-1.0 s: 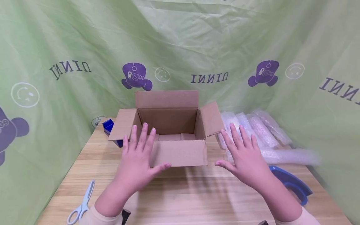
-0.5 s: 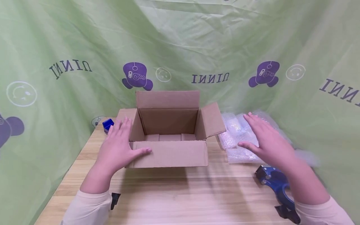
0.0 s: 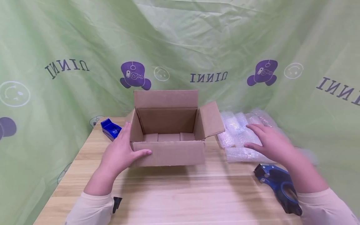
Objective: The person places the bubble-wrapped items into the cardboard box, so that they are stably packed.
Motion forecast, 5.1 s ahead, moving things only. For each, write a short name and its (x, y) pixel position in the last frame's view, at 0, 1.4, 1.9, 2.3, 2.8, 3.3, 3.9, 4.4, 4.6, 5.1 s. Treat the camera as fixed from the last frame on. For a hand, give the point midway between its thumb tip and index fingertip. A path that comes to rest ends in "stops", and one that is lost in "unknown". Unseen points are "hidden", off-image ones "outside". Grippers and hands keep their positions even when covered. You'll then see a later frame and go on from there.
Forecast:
bubble-wrapped item: (249, 155) (248, 156) (247, 152) (249, 139) (243, 108) (221, 95) (188, 96) (173, 107) (171, 112) (170, 119)
right hand: (247, 136) (247, 157) (246, 153) (248, 137) (243, 108) (220, 94) (188, 95) (171, 107) (169, 112) (169, 118)

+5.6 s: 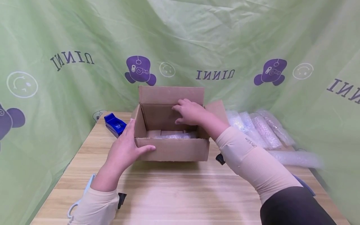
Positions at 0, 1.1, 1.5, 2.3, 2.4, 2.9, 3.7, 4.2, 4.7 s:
long bubble-wrapped item: (295, 159) (295, 159) (295, 159) (295, 158) (294, 157) (294, 150) (277, 117) (247, 95) (213, 97)
right hand: (174, 116) (241, 106) (270, 124) (290, 158) (290, 159) (286, 150) (269, 113) (244, 96) (210, 96)

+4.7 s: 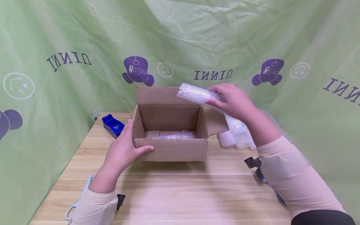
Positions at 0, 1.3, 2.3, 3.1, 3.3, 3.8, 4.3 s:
long bubble-wrapped item: (208, 99) (171, 133) hidden hidden hidden hidden hidden
pink bubble-wrapped item: (226, 136) (226, 136) (226, 136) (226, 136) (226, 136) (225, 134) (234, 125)
right hand: (208, 96) (169, 133) (192, 109) (230, 114) (225, 122) (223, 127) (231, 116)

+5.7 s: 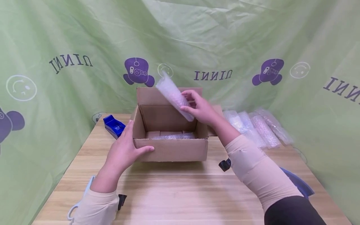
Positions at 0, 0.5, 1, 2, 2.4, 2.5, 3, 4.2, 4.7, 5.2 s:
pink bubble-wrapped item: (175, 97) (173, 112) (172, 118) (173, 133) stops
yellowish bubble-wrapped item: (236, 124) (236, 124) (236, 124) (236, 124) (236, 124) (236, 124) (236, 124) (235, 128) (241, 117) (237, 96)
right hand: (181, 100) (177, 113) (176, 119) (180, 110) (203, 94) (212, 92) (235, 110) (239, 127) (243, 116) (242, 97)

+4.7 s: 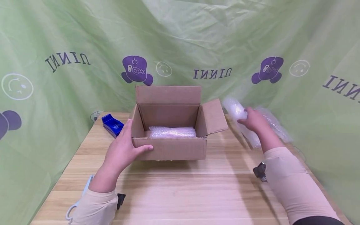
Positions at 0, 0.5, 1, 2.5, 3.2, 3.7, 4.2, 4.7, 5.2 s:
yellowish bubble-wrapped item: (241, 116) (237, 95) (219, 83) (169, 128) (172, 133) stops
bluish bubble-wrapped item: (253, 136) (253, 136) (253, 136) (253, 136) (253, 136) (253, 136) (253, 136) (253, 136) (251, 127)
right hand: (243, 115) (242, 96) (224, 83) (177, 128) (177, 131) (189, 109) (239, 88) (249, 114) (252, 125)

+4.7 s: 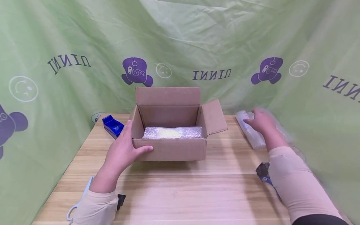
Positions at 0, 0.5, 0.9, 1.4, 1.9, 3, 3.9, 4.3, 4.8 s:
bluish bubble-wrapped item: (249, 130) (248, 128) (248, 129) (249, 126) (248, 111) (196, 89) (171, 124) stops
right hand: (249, 115) (252, 126) (251, 128) (251, 127) (250, 110) (204, 93) (178, 125) stops

